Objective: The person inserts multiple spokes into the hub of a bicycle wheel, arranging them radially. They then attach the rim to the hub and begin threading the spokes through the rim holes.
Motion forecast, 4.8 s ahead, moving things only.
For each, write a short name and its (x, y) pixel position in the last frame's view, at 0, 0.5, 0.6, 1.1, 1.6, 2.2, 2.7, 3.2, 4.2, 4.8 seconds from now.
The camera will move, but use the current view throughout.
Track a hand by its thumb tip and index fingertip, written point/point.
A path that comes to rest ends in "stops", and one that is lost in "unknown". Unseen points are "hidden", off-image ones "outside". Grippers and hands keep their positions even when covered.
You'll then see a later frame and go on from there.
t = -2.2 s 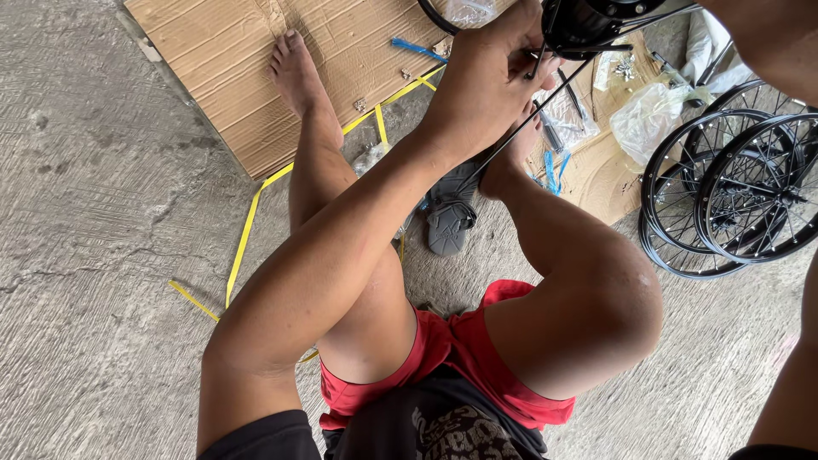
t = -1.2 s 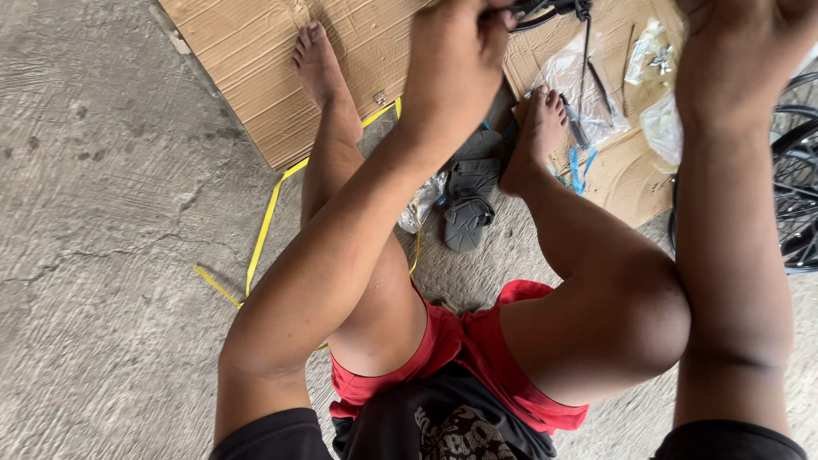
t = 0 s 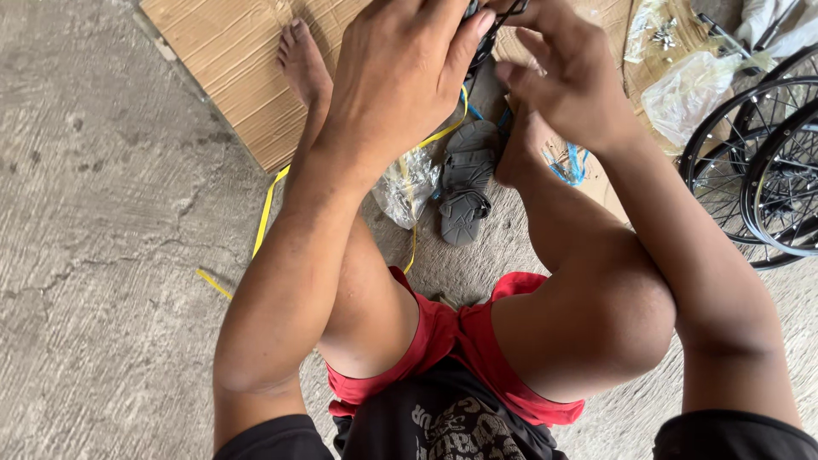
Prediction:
black bicycle hub with spokes: (483, 28) (475, 20) outside outside (473, 1) (491, 20) (486, 42) (486, 39) (489, 9) (500, 29)
left hand: (478, 21)/outside outside outside outside outside outside (477, 5)/(477, 7) (485, 8)/(481, 3) outside (513, 63)/outside
right hand: (504, 72)/(504, 29) (500, 80)/(508, 58) (492, 49)/(497, 29) (493, 50)/(505, 38) (462, 59)/outside (483, 63)/(497, 4) (487, 89)/(490, 35) (506, 68)/(506, 22) (519, 28)/(522, 4) (549, 24)/(548, 9)

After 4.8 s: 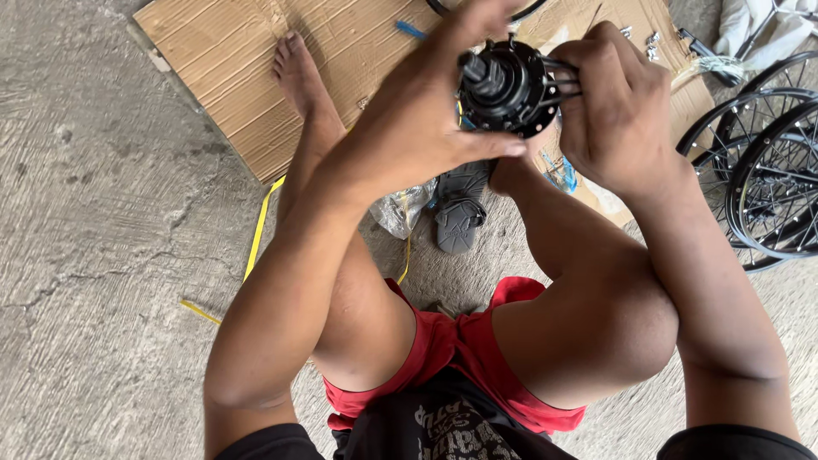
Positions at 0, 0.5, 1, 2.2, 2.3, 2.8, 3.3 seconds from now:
black bicycle hub with spokes: (506, 87) (526, 100) (503, 154) (496, 122) (489, 120) (491, 75) (497, 47)
left hand: (526, 138)/(505, 7) (506, 141)/(496, 79) (509, 186)/(485, 167) (484, 173)/(466, 103) (495, 170)/(464, 129) (501, 105)/(482, 81) (503, 67)/(485, 32)
right hand: (570, 74)/(570, 57) (600, 60)/(590, 42) (536, 191)/(541, 182) (552, 113)/(565, 116) (538, 109)/(549, 112) (547, 106)/(559, 97) (559, 90)/(558, 78)

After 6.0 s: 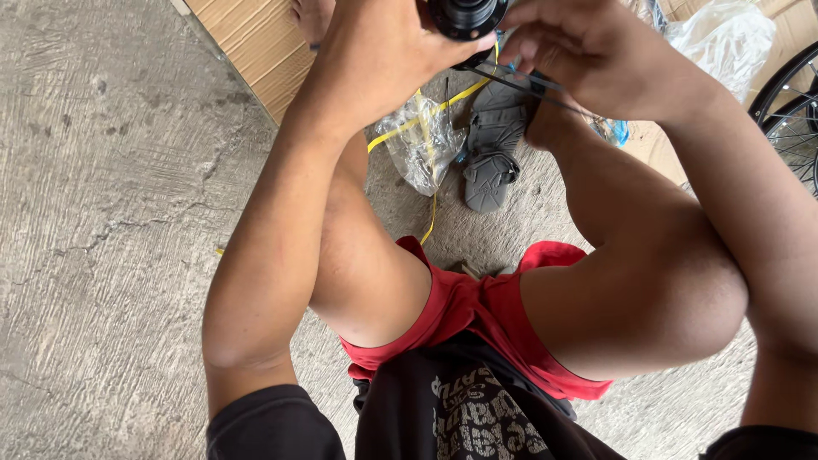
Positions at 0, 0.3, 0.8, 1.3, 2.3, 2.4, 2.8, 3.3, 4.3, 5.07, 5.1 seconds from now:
black bicycle hub with spokes: (467, 15) (449, 42) (413, 39) (410, 11) outside outside outside outside outside outside outside
thin black spoke: hidden hidden hidden outside (495, 46) (496, 48) (501, 37) (501, 34) (501, 36) (495, 39) (495, 39)
left hand: (488, 44)/outside (440, 65)/(467, 10) (419, 75)/outside (420, 40)/outside (446, 26)/outside (443, 24)/outside (456, 10)/outside outside (464, 8)/outside (464, 11)/outside (463, 13)/outside
right hand: (528, 52)/(501, 34) (550, 46)/(550, 21) (538, 65)/(539, 51) outside (496, 53)/(499, 58) (495, 55)/(501, 62) (502, 49)/(510, 54) (506, 50)/(504, 46) (502, 47)/(508, 47) (496, 45)/(497, 46) (497, 43)/(497, 45)

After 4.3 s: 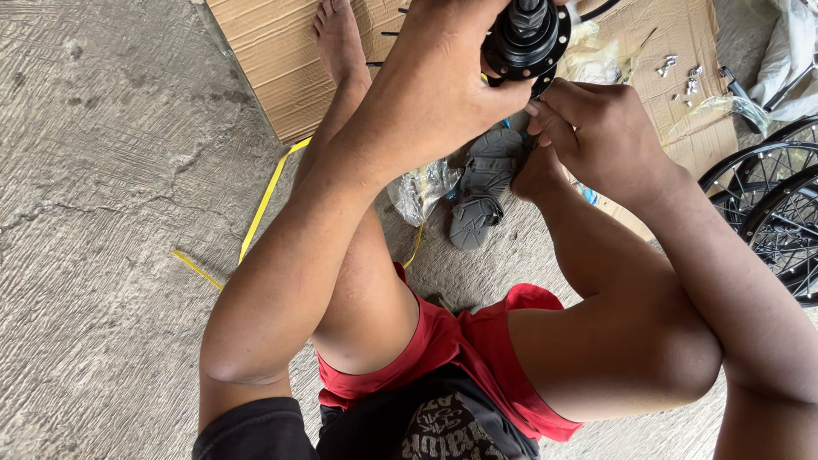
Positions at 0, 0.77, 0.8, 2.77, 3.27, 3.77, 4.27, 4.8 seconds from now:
black bicycle hub with spokes: (527, 38) (526, 44) (528, 44) (415, 24) (441, 56) (423, 31) (443, 29) (454, 31)
thin black spoke: (447, 139) (447, 139) (447, 139) (447, 139) (456, 115) (469, 79) (469, 81) (483, 83)
left hand: (528, 77)/outside (526, 79)/(535, 1) (525, 80)/(537, 3) (427, 53)/outside (443, 88)/(453, 29) (426, 59)/(428, 1) (432, 61)/(428, 1) (441, 64)/(436, 14)
right hand: (534, 111)/(538, 112) (532, 109)/(530, 110) (533, 108)/(531, 109) (540, 159)/(533, 168) (437, 150)/(445, 143) (489, 72)/(490, 67) (469, 79)/(479, 73) (483, 84)/(491, 87)

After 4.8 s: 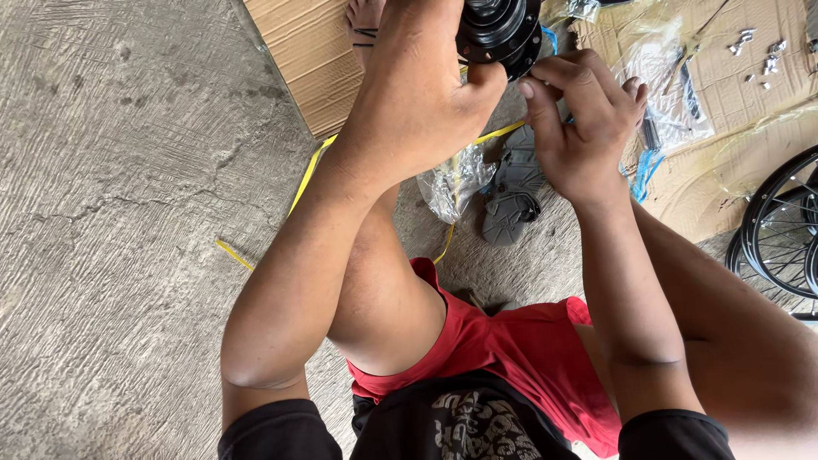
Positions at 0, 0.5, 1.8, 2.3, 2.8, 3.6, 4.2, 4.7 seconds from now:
black bicycle hub with spokes: (498, 28) (510, 29) hidden (437, 26) (410, 19) (437, 21) (450, 30) (465, 35)
thin black spoke: (512, 39) (512, 39) (512, 39) (512, 39) (512, 39) (494, 32) (472, 56) (427, 174)
left hand: (483, 63)/(478, 10) (496, 68)/outside unknown
right hand: (528, 80)/(538, 83) (528, 84)/(545, 57) (576, 112)/(587, 98) (582, 114)/(586, 110) (525, 60)/(530, 50) (498, 71)/(501, 57) (497, 79)/(507, 70) (510, 89)/(515, 75)

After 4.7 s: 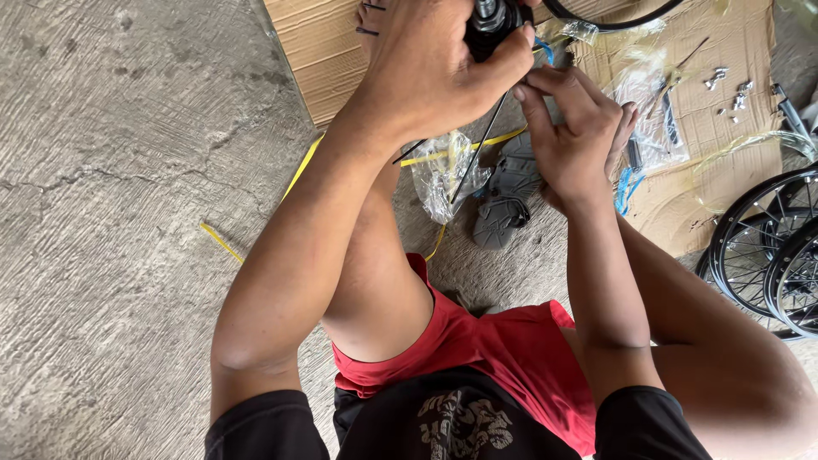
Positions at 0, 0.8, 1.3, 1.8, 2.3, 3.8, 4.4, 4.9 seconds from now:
black bicycle hub with spokes: (496, 23) (513, 37) (518, 47) (548, 71) (561, 60) (504, 45) (517, 88) (531, 77)
thin black spoke: (524, 80) (537, 86) (544, 76) (568, 84) (571, 74) hidden hidden hidden
left hand: (527, 33)/(508, 11) (533, 52)/(532, 15) (528, 61)/(532, 21) (578, 32)/(560, 27) (595, 8)/(577, 10) (515, 49)/(509, 28) (509, 135)/(533, 73) (522, 109)/(546, 60)
right hand: (521, 89)/(528, 75) (528, 85)/(539, 78) (521, 87)/(528, 83) (567, 72)/(579, 70) (585, 78)/(591, 88) (668, 141)/(673, 138) (607, 170)/(622, 145) (594, 154)/(601, 158)

